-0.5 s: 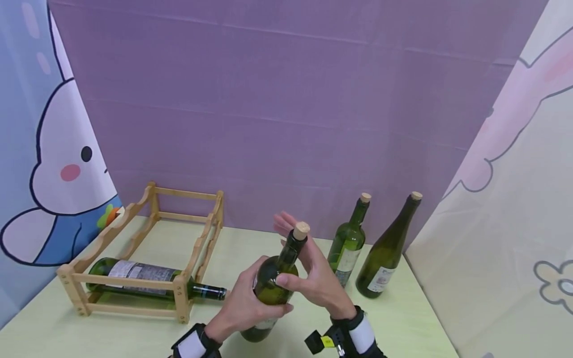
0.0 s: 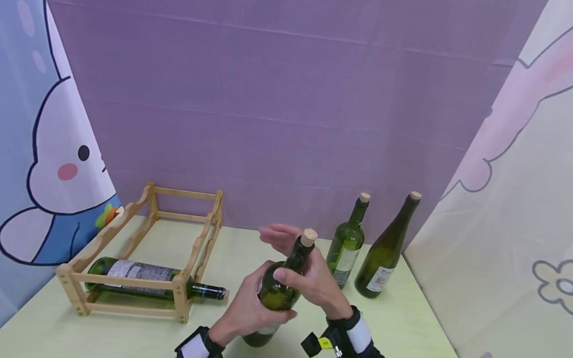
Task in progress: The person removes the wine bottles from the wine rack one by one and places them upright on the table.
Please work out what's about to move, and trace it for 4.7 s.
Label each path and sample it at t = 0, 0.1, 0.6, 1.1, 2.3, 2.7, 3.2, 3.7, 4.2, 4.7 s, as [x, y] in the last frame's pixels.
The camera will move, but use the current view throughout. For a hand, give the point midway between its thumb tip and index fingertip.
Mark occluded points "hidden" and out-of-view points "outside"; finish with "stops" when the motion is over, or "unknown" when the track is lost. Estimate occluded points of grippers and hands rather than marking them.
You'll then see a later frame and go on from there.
dark green wine bottle with black neck: [279, 288] [279, 290] [281, 294] [282, 296] [285, 300] [287, 300] [294, 298] [304, 297] [313, 295] [322, 292]
left hand: [290, 285] [289, 286] [292, 287] [292, 286] [297, 290] [297, 287] [292, 293] [282, 288] [257, 276] [231, 263]
right hand: [272, 242] [271, 243] [267, 253] [270, 263] [285, 262] [287, 261] [294, 259] [305, 258] [313, 257] [323, 254]

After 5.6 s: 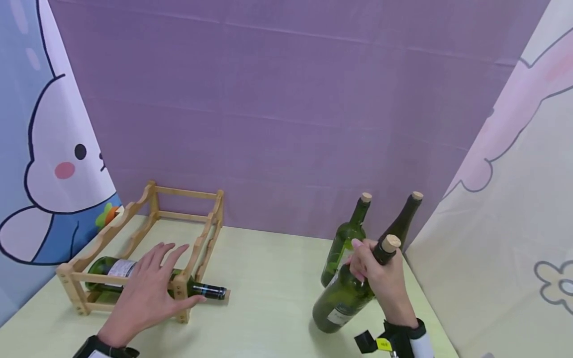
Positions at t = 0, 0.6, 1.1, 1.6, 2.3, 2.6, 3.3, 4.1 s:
dark green wine bottle with black neck: [349, 289] [369, 288] [380, 287] [386, 284] stops
left hand: [198, 267] [190, 277] [186, 281] [182, 285] stops
right hand: [353, 251] [370, 248] [380, 246] [387, 242] stops

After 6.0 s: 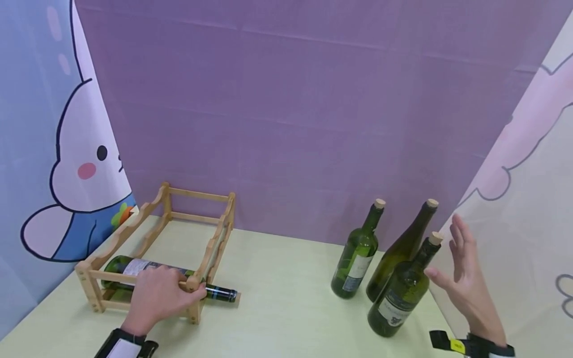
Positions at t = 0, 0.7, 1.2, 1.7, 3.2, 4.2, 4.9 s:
right hand: [429, 238] [393, 243] [356, 249] [331, 251] [277, 267] [249, 274] [232, 280]

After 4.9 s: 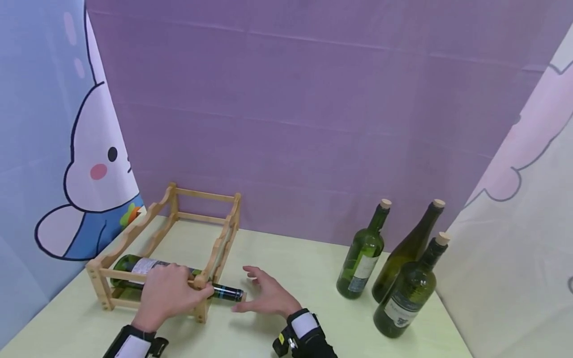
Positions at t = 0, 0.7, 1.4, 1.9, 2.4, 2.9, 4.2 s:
green wine bottle with grey label and teal neck band: [176, 277] [176, 277] [177, 276] [177, 276] [177, 276] [178, 276] [191, 275]
right hand: [238, 279] [229, 280] [220, 289] [219, 292] [217, 292] [220, 290] [235, 289]

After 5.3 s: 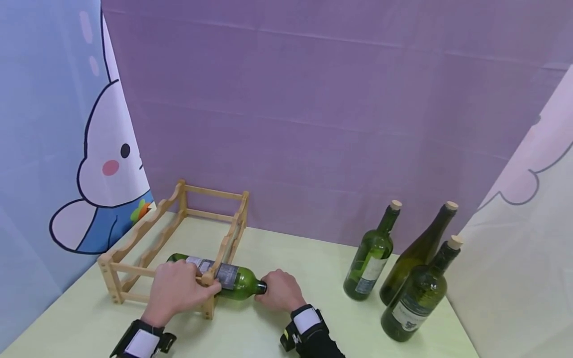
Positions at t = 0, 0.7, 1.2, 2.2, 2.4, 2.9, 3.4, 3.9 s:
green wine bottle with grey label and teal neck band: [224, 277] [237, 280] [248, 283] [270, 286] [273, 286] [284, 283] [296, 279] [303, 275]
right hand: [262, 290] [276, 293] [285, 294] [305, 297] [308, 298] [319, 296] [331, 293] [337, 288]

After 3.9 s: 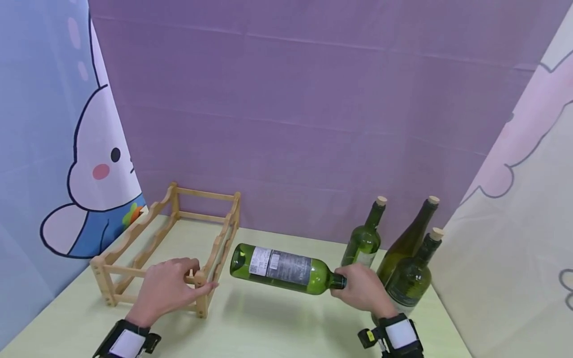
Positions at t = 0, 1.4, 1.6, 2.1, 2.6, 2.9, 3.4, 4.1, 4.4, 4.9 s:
left hand: [209, 277] [243, 263] [253, 265] [264, 269] [264, 270] [261, 274] [259, 275] [261, 277] [267, 281] [274, 291]
right hand: [328, 284] [334, 282] [334, 283] [332, 285] [332, 285] [330, 286] [320, 275] [350, 240] [346, 238] [335, 234]

